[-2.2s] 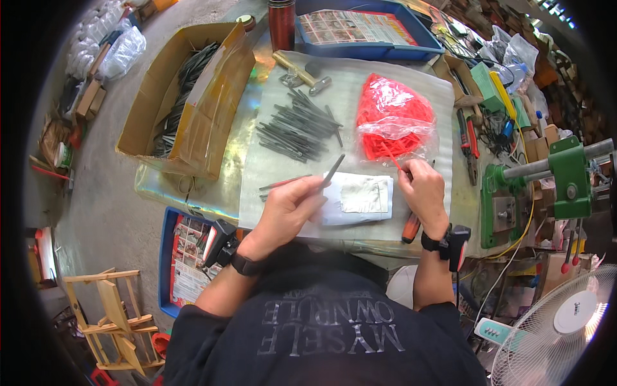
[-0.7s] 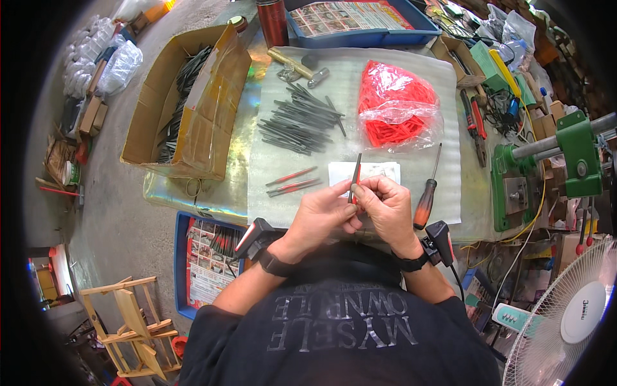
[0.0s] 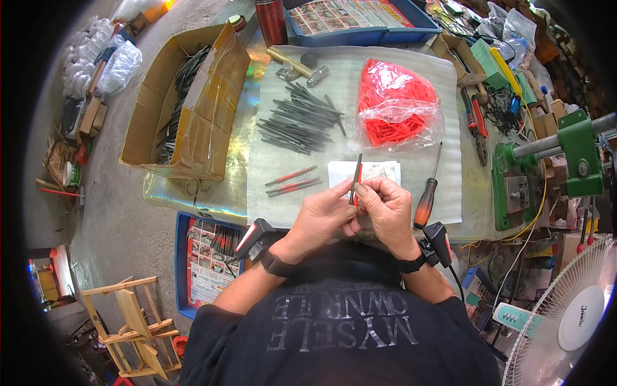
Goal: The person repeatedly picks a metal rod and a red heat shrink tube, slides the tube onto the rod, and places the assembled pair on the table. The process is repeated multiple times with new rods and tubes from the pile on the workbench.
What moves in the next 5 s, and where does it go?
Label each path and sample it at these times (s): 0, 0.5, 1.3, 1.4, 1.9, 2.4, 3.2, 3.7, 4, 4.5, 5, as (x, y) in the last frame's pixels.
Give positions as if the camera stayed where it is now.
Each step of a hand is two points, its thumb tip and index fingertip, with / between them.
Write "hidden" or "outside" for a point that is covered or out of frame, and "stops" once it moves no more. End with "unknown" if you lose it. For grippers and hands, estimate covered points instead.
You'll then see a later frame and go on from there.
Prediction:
orange and black screwdriver: (430, 187) (430, 187) (430, 187) (430, 187) (430, 187) (430, 187) (430, 187) (430, 188) (445, 176) (460, 161) (416, 148)
dark metal rod: (356, 179) (356, 180) (358, 183) (359, 183) (360, 185) (360, 186) (375, 185) (359, 177) (359, 180) stops
red plastic sleeve: (359, 182) (359, 183) (360, 186) (360, 186) (361, 186) (361, 187) (375, 186) (359, 177) (359, 180) stops
left hand: (354, 209)/(355, 174) (354, 210)/(355, 175) (355, 215)/(356, 178) (355, 215)/(356, 177) (357, 216)/(358, 179) (357, 219)/(359, 178) (355, 210)/(359, 199) (336, 190)/(337, 185) (339, 188)/(339, 186) (337, 187)/(338, 186) (334, 189)/(337, 188)
right hand: (360, 187)/(354, 184) (360, 186)/(355, 186) (362, 188)/(356, 192) (362, 189)/(355, 192) (363, 189)/(358, 197) (363, 190)/(355, 191) (375, 182)/(372, 182) (426, 183)/(442, 171) (440, 175)/(444, 160) (429, 145)/(434, 143) (391, 137)/(398, 142)

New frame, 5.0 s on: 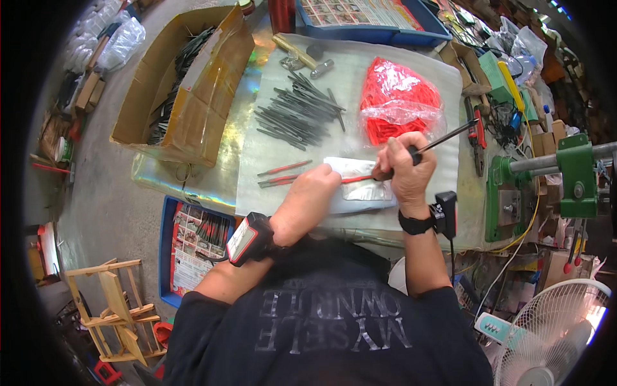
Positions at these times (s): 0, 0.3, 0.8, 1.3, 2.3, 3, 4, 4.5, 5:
orange and black screwdriver: (420, 152) (405, 156) (406, 158) (374, 165) (438, 173) (432, 196) (427, 193) stops
dark metal rod: (349, 180) (348, 181) (348, 182) (343, 184) (310, 166) (286, 173) stops
red plastic sleeve: (352, 180) (349, 180) (350, 182) (337, 176) (311, 166) (284, 173) stops
dark metal rod: hidden hidden hidden hidden hidden hidden (341, 184) (327, 183) (337, 171)
left hand: (328, 186)/(332, 184) (328, 187)/(332, 185) (336, 186)/(336, 185) (337, 186)/(341, 181) (290, 173)/(291, 171) (276, 141)/(277, 135) (352, 193)/(358, 180) (332, 185)/(339, 188) (339, 187)/(345, 168)
right hand: (393, 138)/(400, 145) (376, 146)/(384, 151) (370, 149)/(378, 155) (357, 157)/(370, 157) (423, 175)/(422, 162) (429, 188)/(433, 188) (372, 191)/(368, 185) (396, 133)/(399, 131) (390, 158)/(391, 153)

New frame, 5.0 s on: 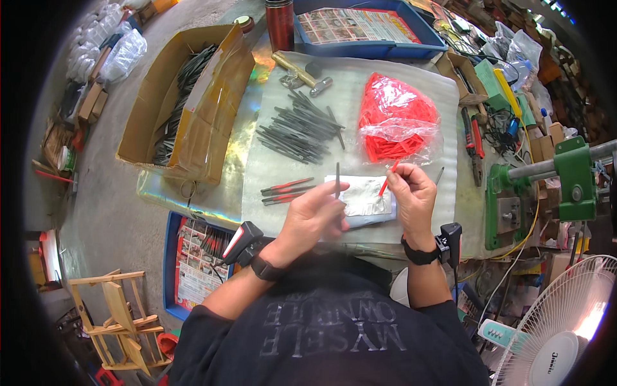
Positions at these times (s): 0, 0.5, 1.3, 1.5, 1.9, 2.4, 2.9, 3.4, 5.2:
orange and black screwdriver: (427, 204) (427, 204) (427, 204) (427, 204) (427, 204) (426, 209) (447, 193) (431, 175) (396, 179)
dark metal rod: (337, 188) (344, 194) (348, 200) (349, 201) (355, 204) (346, 194) (354, 193) (354, 194) (348, 198)
red plastic sleeve: (389, 179) (352, 198) (351, 203) (350, 203) (356, 206) (348, 195) (355, 193) (354, 195) (348, 198)
left hand: (340, 204)/(345, 185) (350, 219)/(354, 187) (352, 227)/(357, 195) (352, 227)/(357, 195) (349, 232)/(353, 197) (326, 210)/(329, 205) (331, 199)/(332, 195) (328, 202)/(331, 199) (337, 200)/(339, 198)
right hand: (388, 174)/(389, 170) (352, 202)/(348, 201) (351, 212)/(345, 212) (350, 213)/(345, 212) (357, 211)/(348, 205) (418, 192)/(430, 183) (435, 189)/(442, 171) (409, 155)/(413, 152) (357, 172)/(370, 173)

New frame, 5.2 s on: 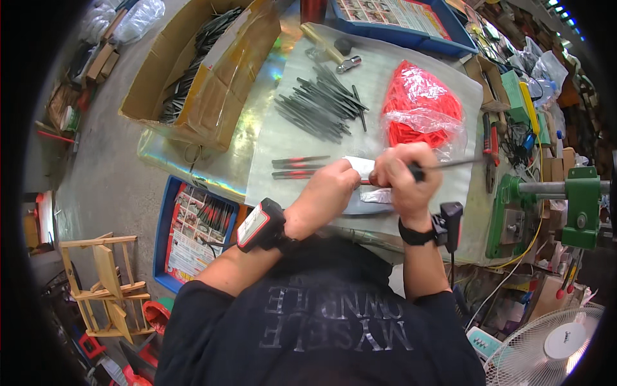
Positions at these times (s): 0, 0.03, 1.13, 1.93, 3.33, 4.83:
orange and black screwdriver: (424, 171) (435, 177) (448, 198) (436, 205) (441, 206) (441, 206)
dark metal rod: (364, 182) (365, 182) (301, 173) stops
red plastic sleeve: (365, 182) (366, 182) (300, 172) stops
left hand: (352, 183)/(354, 181) (352, 184)/(355, 181) (281, 167)/(280, 163) (298, 127)/(303, 123) (352, 204)/(353, 200) (365, 193)/(369, 186)
right hand: (382, 157)/(395, 160) (385, 163)/(400, 165) (446, 192)/(447, 181) (445, 196)/(452, 190) (421, 145)/(426, 143) (375, 189)/(372, 187)

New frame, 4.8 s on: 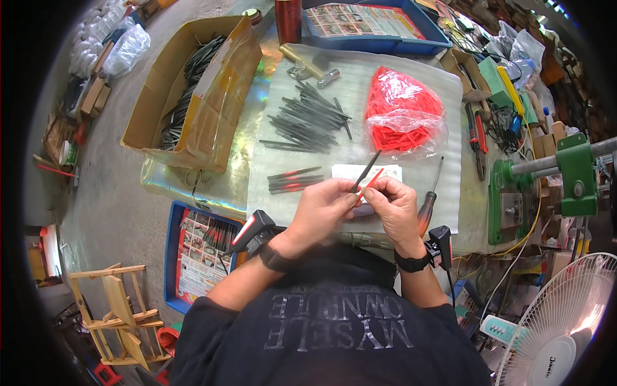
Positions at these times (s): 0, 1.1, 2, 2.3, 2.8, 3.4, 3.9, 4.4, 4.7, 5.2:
orange and black screwdriver: (430, 198) (430, 198) (430, 198) (430, 198) (458, 179) (439, 159) (428, 171) (412, 157) (425, 164) (432, 178)
dark metal rod: (363, 175) (372, 180) (386, 182) (368, 178) (371, 185) (367, 183) (360, 184) stops
red plastic sleeve: (369, 184) (370, 184) (383, 183) (366, 177) (369, 185) (367, 185) (362, 185) stops
left hand: (355, 196)/(359, 189) (359, 206)/(365, 205) (360, 207)/(364, 203) (341, 190)/(342, 184) (339, 188)/(343, 185) (336, 191)/(343, 187) (335, 193)/(342, 189) (341, 189)/(345, 187) stops
right hand: (365, 191)/(362, 190) (367, 191)/(363, 192) (379, 185)/(375, 179) (432, 183)/(443, 175) (442, 183)/(453, 160) (409, 146)/(419, 150) (387, 151)/(395, 156) (378, 152)/(388, 155) (386, 155)/(400, 157) (375, 164)/(387, 163)

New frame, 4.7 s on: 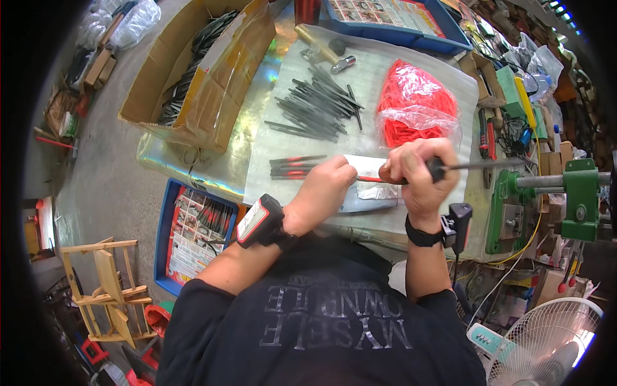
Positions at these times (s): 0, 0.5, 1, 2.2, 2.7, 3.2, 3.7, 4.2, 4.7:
orange and black screwdriver: (443, 169) (450, 185) (472, 181) (441, 204) stops
dark metal rod: (367, 179) (365, 180) (373, 182) (292, 177) stops
red plastic sleeve: (368, 179) (369, 180) (375, 180) (294, 176) stops
dark metal rod: hidden hidden hidden hidden (308, 136) (363, 192) (347, 174) (346, 164) (350, 154)
red plastic sleeve: hidden hidden hidden hidden hidden hidden (425, 137) (423, 147) (360, 186)
left hand: (349, 179)/(351, 178) (349, 179)/(349, 179) (351, 178)/(352, 176) (279, 136)/(280, 132) (286, 141)/(286, 136) (362, 196)/(363, 181) (351, 177)/(356, 178) (349, 179)/(354, 174) (359, 179)/(363, 175)
right hand: (399, 152)/(414, 156) (387, 160)/(400, 161) (447, 164)/(452, 163) (451, 191)/(458, 184) (448, 189)/(451, 181) (384, 197)/(383, 191) (427, 141)/(429, 136) (425, 159)/(429, 157) (367, 204)/(371, 199)

